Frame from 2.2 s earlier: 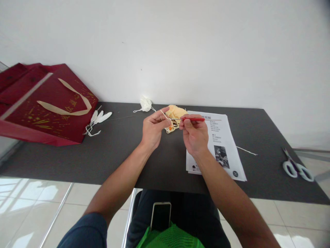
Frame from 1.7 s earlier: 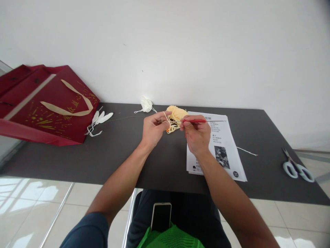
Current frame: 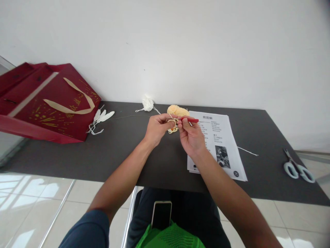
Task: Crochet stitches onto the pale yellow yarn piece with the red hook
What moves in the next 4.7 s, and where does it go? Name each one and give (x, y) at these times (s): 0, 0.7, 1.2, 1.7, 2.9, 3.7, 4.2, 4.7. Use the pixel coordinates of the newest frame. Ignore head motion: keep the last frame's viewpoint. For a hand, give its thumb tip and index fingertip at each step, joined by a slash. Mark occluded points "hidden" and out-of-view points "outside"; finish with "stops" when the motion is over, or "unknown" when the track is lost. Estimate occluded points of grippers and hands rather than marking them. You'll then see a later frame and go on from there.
red crochet hook: (190, 119) (190, 120) (196, 120) (197, 122) (189, 120) (195, 123) (188, 129) (185, 135)
left hand: (178, 123)/(178, 117) (176, 123)/(174, 110) (174, 122)/(173, 110) (174, 120)/(171, 111) (175, 121)/(171, 110) (173, 121)/(169, 110) (170, 120)/(168, 111) (171, 118)/(169, 110)
right hand: (183, 118)/(184, 117) (183, 118)/(185, 118) (187, 118)/(191, 119) (186, 121)/(191, 120) (184, 118)/(186, 119) (185, 121)/(190, 121) (179, 126)/(181, 124) (174, 129)/(174, 126)

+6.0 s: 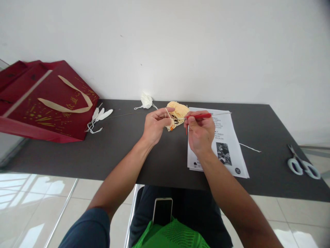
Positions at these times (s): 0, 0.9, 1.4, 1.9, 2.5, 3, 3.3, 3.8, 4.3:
red crochet hook: (200, 116) (192, 116) (190, 117) (188, 124) (191, 117) (196, 115) stops
small pale yarn crochet piece: (172, 122) (173, 120) (172, 119) (172, 118) (172, 120) (171, 119) (169, 121) (167, 122) (165, 123)
left hand: (173, 122)/(174, 110) (174, 118)/(172, 113) (173, 116)/(172, 108) (174, 114)/(169, 107) (174, 116)/(172, 107) (173, 115)/(172, 107) (171, 118)/(172, 110) (170, 122)/(174, 116) (167, 123)/(172, 119)
right hand: (189, 115)/(193, 116) (184, 114)/(185, 115) (183, 113)/(183, 115) (179, 121)/(179, 117) (182, 115)/(183, 115) (186, 115)/(190, 114) (184, 117)/(189, 116) stops

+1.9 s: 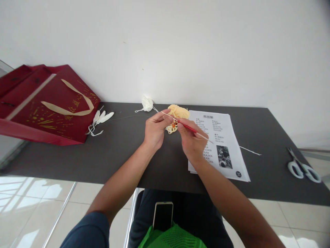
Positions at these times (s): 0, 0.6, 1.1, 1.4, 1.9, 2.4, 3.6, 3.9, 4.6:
red crochet hook: (189, 127) (191, 120) (197, 118) (197, 120) (196, 120) (196, 120) (190, 121) (190, 121) (204, 118)
small pale yarn crochet piece: (173, 121) (173, 123) (172, 122) (170, 124) (168, 125) (166, 127) (175, 123) (176, 124) (190, 122)
left hand: (175, 118)/(170, 110) (175, 120)/(173, 111) (174, 119)/(173, 110) (172, 121)/(172, 113) (171, 125)/(175, 119) (168, 126)/(173, 122) (177, 121)/(176, 114) (178, 123)/(178, 117) (192, 121)/(190, 118)
right hand: (180, 124)/(180, 120) (183, 119)/(184, 118) (187, 118)/(191, 118) (185, 120)/(189, 120) (185, 120)/(190, 120) (186, 121)/(190, 122) (182, 119)/(183, 119) (181, 120)/(183, 120) (195, 115)/(196, 116)

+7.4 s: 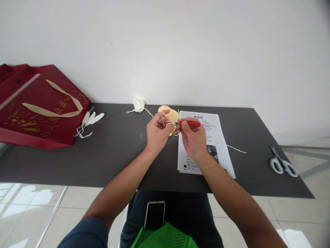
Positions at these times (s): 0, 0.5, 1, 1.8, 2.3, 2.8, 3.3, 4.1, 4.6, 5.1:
red crochet hook: (190, 123) (197, 125) (197, 126) (197, 128) (192, 136) (187, 139) (191, 128) (197, 128) (197, 121) (191, 121)
left hand: (173, 124)/(170, 112) (172, 123)/(167, 111) (172, 123)/(167, 112) (172, 122)/(167, 112) (170, 121)/(165, 114) (173, 120)/(166, 111) (172, 121)/(168, 110) (171, 124)/(164, 107) (174, 125)/(169, 110) (175, 123)/(167, 108)
right hand: (182, 122)/(184, 121) (186, 123)/(190, 123) (184, 125)/(189, 124) (183, 126)/(188, 125) (179, 132)/(179, 130) (177, 132)/(175, 129) (180, 126)/(182, 123) (183, 126)/(190, 126) (187, 122)/(194, 120) (184, 121)/(186, 119)

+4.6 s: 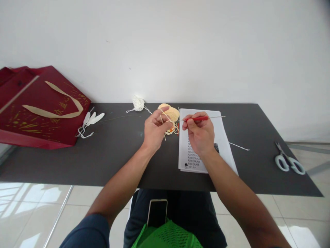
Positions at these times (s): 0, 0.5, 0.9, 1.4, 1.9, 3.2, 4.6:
red crochet hook: (197, 118) (192, 119) (192, 122) (188, 133) (195, 119) (199, 119) (190, 120)
left hand: (174, 123)/(169, 108) (175, 121)/(167, 106) (175, 120)/(165, 103) (172, 117)/(167, 107) (175, 121)/(169, 108) (172, 128)/(174, 113) (176, 121)/(170, 107)
right hand: (187, 120)/(194, 118) (184, 119)/(187, 117) (182, 121)/(183, 118) (176, 129)/(176, 123) (185, 119)/(187, 118) (188, 122)/(193, 120) (184, 119)/(184, 119)

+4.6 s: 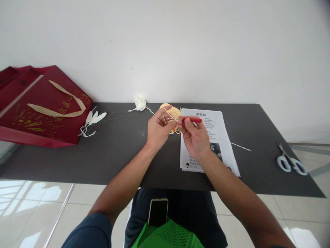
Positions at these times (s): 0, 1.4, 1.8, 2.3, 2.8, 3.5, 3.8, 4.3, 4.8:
red crochet hook: (192, 119) (200, 122) (201, 124) (194, 137) (187, 140) (196, 121) (205, 120) (203, 119) (194, 118)
left hand: (178, 121)/(172, 107) (175, 121)/(163, 103) (174, 121)/(163, 104) (172, 120)/(162, 107) (172, 119)/(162, 108) (176, 120)/(168, 112) (180, 123)/(172, 115) (176, 124)/(167, 105) (178, 122)/(169, 107)
right hand: (186, 118)/(186, 118) (190, 120)/(195, 120) (189, 122)/(193, 121) (182, 132)/(182, 129) (179, 133)/(175, 129) (186, 122)/(187, 118) (190, 120)/(195, 119) (191, 120)/(196, 119) (188, 117)/(188, 117)

